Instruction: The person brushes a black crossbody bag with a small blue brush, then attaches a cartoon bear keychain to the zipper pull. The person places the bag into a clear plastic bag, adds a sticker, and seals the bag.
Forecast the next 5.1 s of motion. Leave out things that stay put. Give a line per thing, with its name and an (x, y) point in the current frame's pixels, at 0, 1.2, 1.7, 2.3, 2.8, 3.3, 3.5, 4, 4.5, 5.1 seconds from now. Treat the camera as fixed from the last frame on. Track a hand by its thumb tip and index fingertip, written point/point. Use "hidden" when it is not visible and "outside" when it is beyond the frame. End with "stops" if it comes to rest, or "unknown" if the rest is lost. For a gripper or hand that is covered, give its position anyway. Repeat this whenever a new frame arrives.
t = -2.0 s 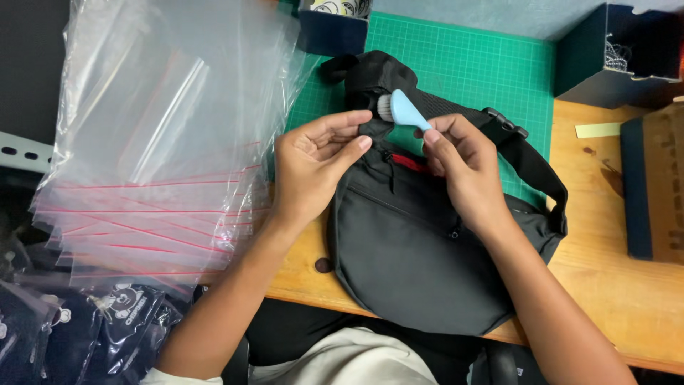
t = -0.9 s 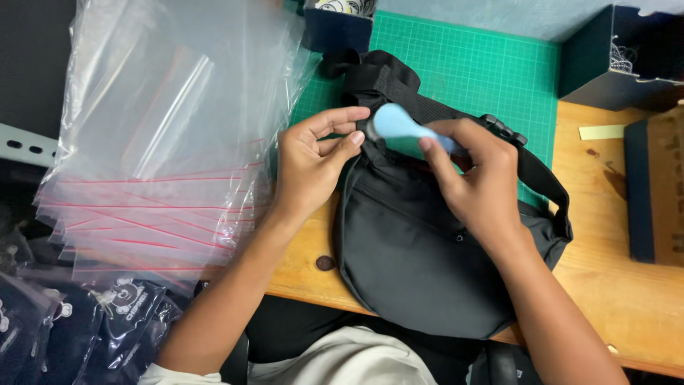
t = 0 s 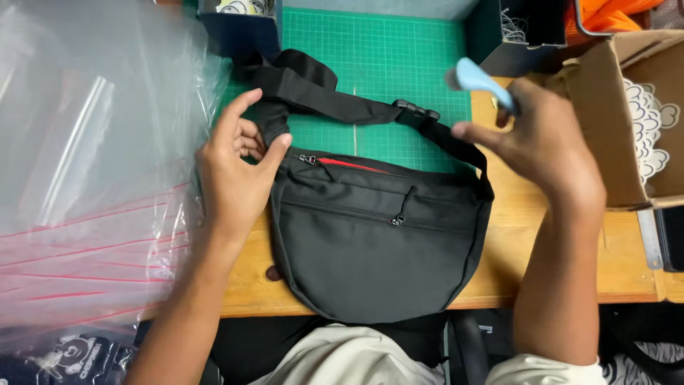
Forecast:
black crossbody bag: (376, 233) (302, 207) (297, 206) (297, 208) (298, 208) (291, 209) (292, 207) (292, 209) (299, 215) (311, 218)
small light blue brush: (498, 92) (499, 97) (505, 92) (443, 155) (434, 157) (451, 152) (458, 143) (457, 142) (508, 123) (495, 123)
left hand: (286, 135)/(259, 94) (416, 171)/(406, 147) (396, 168)/(391, 160) (397, 173)/(381, 179) (397, 173)/(382, 181) (401, 187)/(373, 164) (402, 189)/(372, 166) (401, 189)/(371, 170) (377, 176)/(379, 160) (411, 224)/(406, 192)
right hand: (460, 127)/(511, 126) (446, 125)/(478, 122) (474, 108)/(484, 124) (427, 145)/(458, 171) (423, 145)/(446, 167) (439, 141)/(449, 164) (439, 142)/(454, 160) (437, 142)/(448, 154) (510, 124)/(512, 126) (481, 110)/(485, 100)

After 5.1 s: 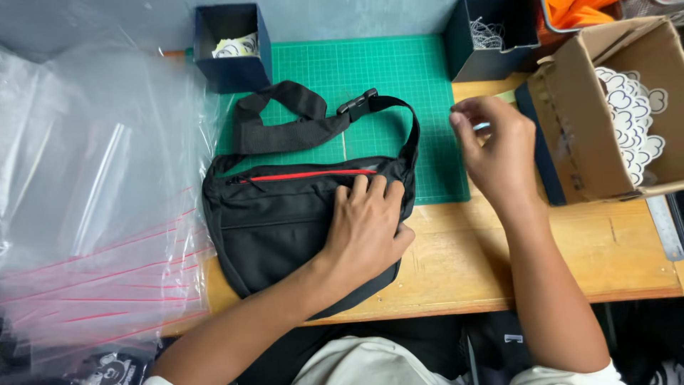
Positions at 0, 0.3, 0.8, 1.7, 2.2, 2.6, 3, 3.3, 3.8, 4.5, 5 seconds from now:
black crossbody bag: (305, 233) (295, 173) (324, 191) (350, 219) (342, 220) stops
left hand: (400, 231)/(392, 201) (273, 149)/(273, 130) (208, 127)/(198, 114) (264, 162)/(242, 175) (299, 178)/(287, 171) (283, 172)/(287, 191) (284, 166)/(286, 192) stops
right hand: (456, 117)/(459, 108) (444, 109)/(431, 102) (402, 156)/(405, 119) (413, 142)/(419, 141) (379, 177)/(377, 147) (408, 165)/(400, 173) stops

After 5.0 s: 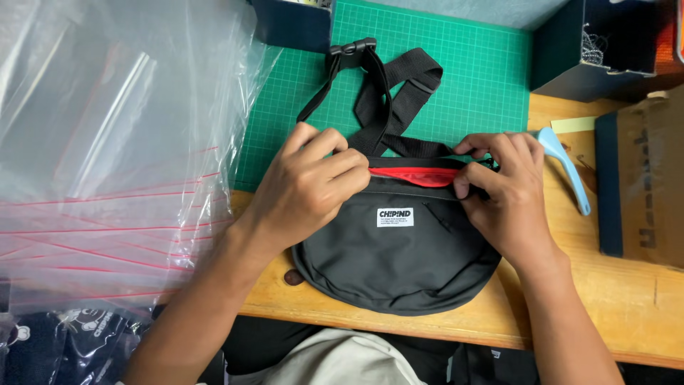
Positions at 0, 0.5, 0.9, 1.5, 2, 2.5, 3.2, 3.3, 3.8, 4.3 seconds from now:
black crossbody bag: (395, 229) (391, 258) (386, 264) (365, 259) (367, 260) (385, 270) (386, 272) (385, 273) (385, 278) (384, 286)
left hand: (349, 152)/(347, 186) (380, 178)/(351, 160) (350, 141)/(340, 127) (246, 125)/(236, 71) (341, 134)/(329, 132) (217, 118)/(236, 45) (374, 150)/(371, 108) (370, 150)/(372, 114) (378, 147)/(373, 123) (378, 143)/(363, 146)
right hand: (469, 178)/(466, 194) (465, 173)/(471, 167) (471, 168)/(473, 155) (579, 142)/(573, 149) (546, 129)/(534, 146) (536, 138)/(537, 152) (418, 122)/(423, 120) (419, 127)/(416, 114) (402, 154)/(409, 116) (392, 190)/(397, 140)

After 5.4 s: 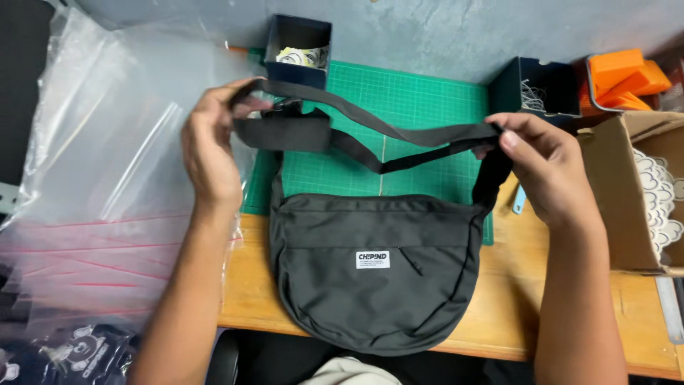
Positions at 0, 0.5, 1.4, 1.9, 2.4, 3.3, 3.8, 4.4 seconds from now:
black crossbody bag: (375, 267) (378, 273) (387, 283) (388, 276) (398, 260) (392, 264) (387, 268) (382, 272)
left hand: (213, 102)/(240, 95) (292, 134)/(292, 109) (264, 144)/(272, 116) (227, 112)/(214, 93) (211, 116)/(207, 93) (205, 102)/(214, 97) (245, 108)/(280, 112) (343, 155)/(336, 129)
right hand: (500, 136)/(487, 123) (477, 159)/(461, 152) (501, 147)/(488, 141) (546, 136)/(525, 130) (574, 129)/(547, 127) (513, 139)/(497, 135) (462, 150)/(470, 126) (350, 108)/(319, 57)

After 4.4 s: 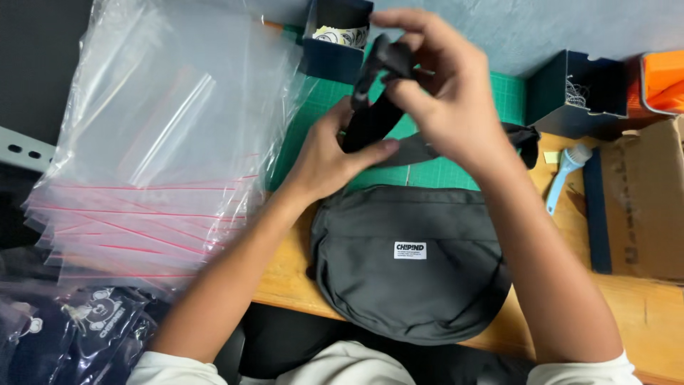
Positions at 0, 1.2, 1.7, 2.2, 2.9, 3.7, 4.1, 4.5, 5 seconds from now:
black crossbody bag: (413, 259) (420, 246) (420, 248) (423, 253) (417, 272) (398, 245) (395, 247) (405, 218) (398, 228)
left hand: (381, 138)/(374, 112) (374, 150)/(381, 122) (396, 178)/(403, 167) (416, 183)/(417, 185) (416, 200)/(420, 199) (386, 163)/(392, 167) (387, 158)/(389, 160) (369, 137)/(369, 134) (374, 144)/(375, 138)
right hand: (397, 89)/(373, 32) (431, 144)/(436, 98) (435, 159)/(438, 142) (446, 165)/(450, 144) (433, 232)/(431, 230) (467, 226)/(441, 210) (467, 219)/(449, 209) (531, 164)/(476, 147) (472, 207)/(442, 192)

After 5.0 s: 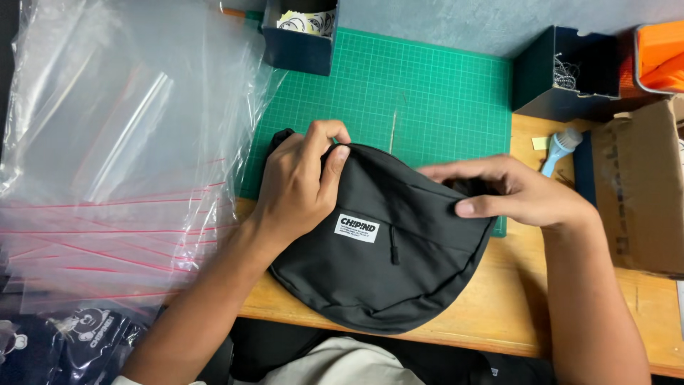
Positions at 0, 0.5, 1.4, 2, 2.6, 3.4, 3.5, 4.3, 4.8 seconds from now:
black crossbody bag: (374, 235) (378, 232) (388, 253) (364, 231) (358, 237) (358, 240) stops
left hand: (343, 147)/(344, 139) (349, 153)/(352, 148) (346, 172)/(291, 185) (327, 154)/(308, 155) (456, 207)/(471, 182) (449, 191)/(446, 196) (448, 196)/(443, 193) (452, 185)/(452, 179) (440, 191)/(443, 184)
right hand: (453, 209)/(422, 192) (458, 175)/(438, 177) (457, 193)/(483, 205) (471, 177)/(452, 163) (464, 173)/(449, 157) (466, 173)/(461, 150) (465, 176)/(460, 152) (466, 179)/(459, 153) (462, 183)/(457, 154)

